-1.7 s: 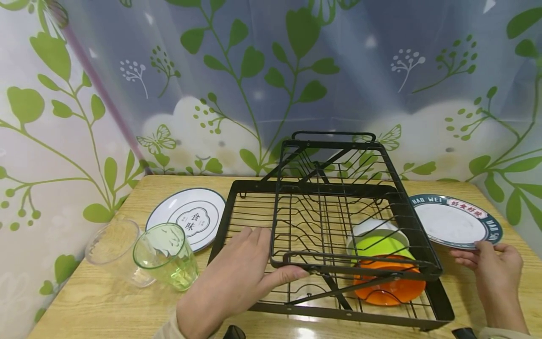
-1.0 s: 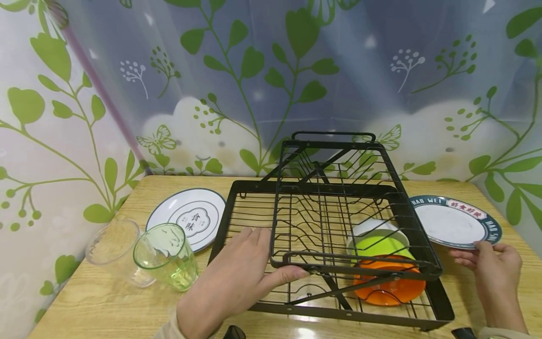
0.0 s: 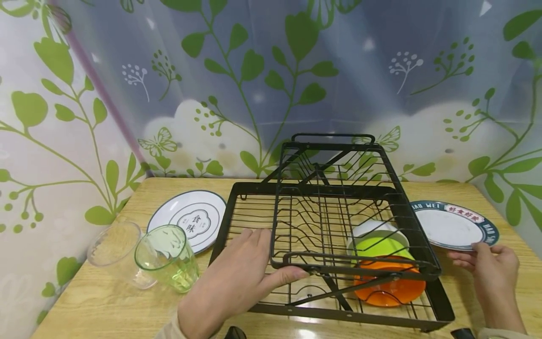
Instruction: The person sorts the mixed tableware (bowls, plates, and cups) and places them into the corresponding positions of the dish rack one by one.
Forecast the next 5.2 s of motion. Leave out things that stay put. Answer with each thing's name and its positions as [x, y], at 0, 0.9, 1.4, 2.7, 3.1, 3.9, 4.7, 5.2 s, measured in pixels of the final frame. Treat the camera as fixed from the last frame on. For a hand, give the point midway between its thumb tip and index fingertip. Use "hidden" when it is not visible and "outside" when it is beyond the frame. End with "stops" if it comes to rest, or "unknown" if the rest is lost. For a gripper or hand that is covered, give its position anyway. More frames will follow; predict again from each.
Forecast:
white plate with teal lettered rim: [449, 227] [453, 223] [455, 220] [465, 204] [471, 196] [475, 182] [462, 181] [444, 179]
right hand: [468, 241] [469, 239] [474, 238] [491, 225] [494, 219] [504, 215] [497, 219] [486, 209]

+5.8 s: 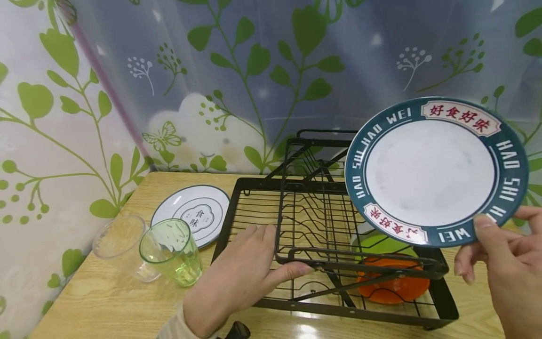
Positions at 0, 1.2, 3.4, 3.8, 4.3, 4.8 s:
white plate with teal lettered rim: [435, 172] hidden hidden [372, 210] [367, 203] [363, 203]
left hand: [289, 246] [290, 248] [290, 247] [290, 246] [291, 247] [275, 280]

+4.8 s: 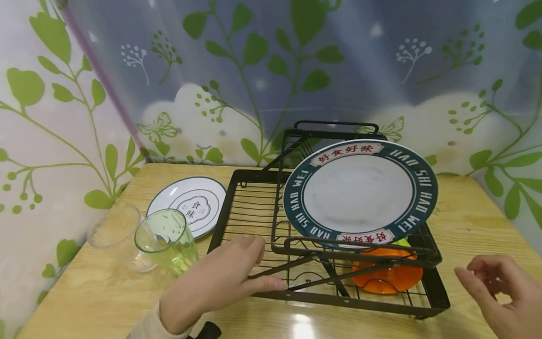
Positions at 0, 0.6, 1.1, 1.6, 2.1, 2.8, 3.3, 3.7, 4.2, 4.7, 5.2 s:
green translucent cup: [168, 243] [168, 243] [168, 243] [165, 241] [167, 237] [166, 238] [166, 237] [169, 236] [171, 234] [178, 230] [184, 228]
left hand: [271, 271] [190, 251] [168, 244] [172, 237] [174, 234] [170, 235] [170, 233] [170, 234] [167, 230] [171, 229] [176, 230]
right hand: [450, 259] [416, 298] [405, 296] [400, 290] stops

